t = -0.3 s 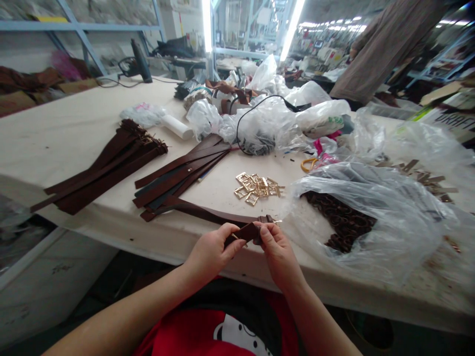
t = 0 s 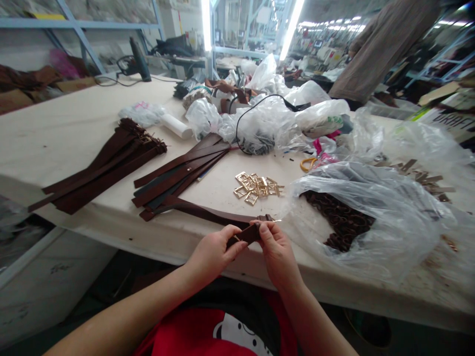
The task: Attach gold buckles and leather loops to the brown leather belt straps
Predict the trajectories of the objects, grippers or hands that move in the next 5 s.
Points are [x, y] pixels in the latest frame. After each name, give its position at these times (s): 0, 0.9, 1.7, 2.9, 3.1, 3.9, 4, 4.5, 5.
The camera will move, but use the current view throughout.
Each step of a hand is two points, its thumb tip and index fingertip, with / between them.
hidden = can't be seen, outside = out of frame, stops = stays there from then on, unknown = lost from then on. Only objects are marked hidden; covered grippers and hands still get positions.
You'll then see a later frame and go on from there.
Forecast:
brown leather belt with gold buckle: [249, 234] [247, 239] [242, 248] [242, 259] [244, 256] [243, 267] [243, 266] [238, 268] [241, 239]
left hand: [245, 243]/[243, 236] [239, 243]/[242, 228] [241, 255]/[242, 256] [246, 260]/[242, 258] [241, 259]/[240, 255] [244, 266]/[243, 264] [243, 264]/[240, 269] [240, 278]/[237, 284] [223, 239]/[217, 235]
right hand: [263, 226]/[257, 227] [265, 226]/[250, 229] [249, 243]/[250, 243] [248, 249]/[246, 247] [250, 245]/[248, 244] [246, 258]/[243, 258] [249, 255]/[243, 256] [251, 255]/[242, 253] [278, 235]/[274, 231]

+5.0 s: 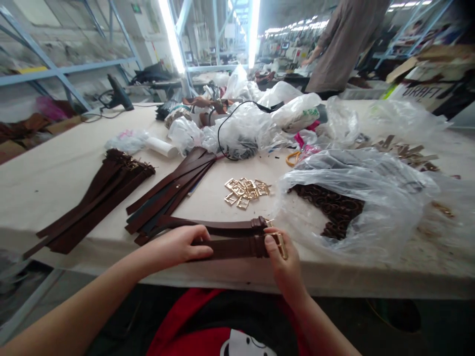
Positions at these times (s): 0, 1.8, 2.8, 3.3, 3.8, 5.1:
brown leather belt with gold buckle: [234, 248] [112, 171] hidden hidden hidden hidden
brown leather belt with gold buckle: [217, 228] [111, 170] hidden hidden hidden hidden
plain brown leather strap: hidden hidden hidden hidden [181, 194] [183, 234]
left hand: [215, 251]/[210, 248] [105, 173]/[111, 168] unknown

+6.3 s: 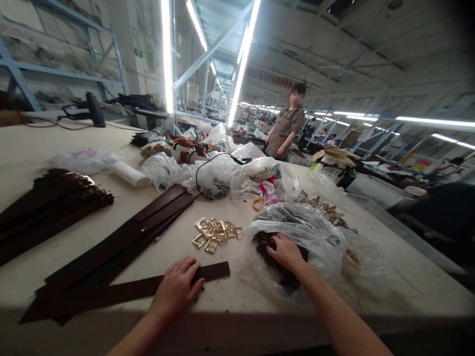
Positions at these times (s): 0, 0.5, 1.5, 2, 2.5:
plain brown leather strap: [137, 290] [141, 285] [138, 287] [143, 285] [145, 297]
left hand: [201, 277]/[200, 263] [201, 276]/[201, 263] [200, 276]/[200, 266] [199, 276]/[200, 263] [198, 283]/[196, 276]
right hand: [268, 245]/[270, 238] [271, 279]/[277, 257] [264, 238]/[263, 236] [264, 243]/[262, 243] [250, 277]/[249, 276]

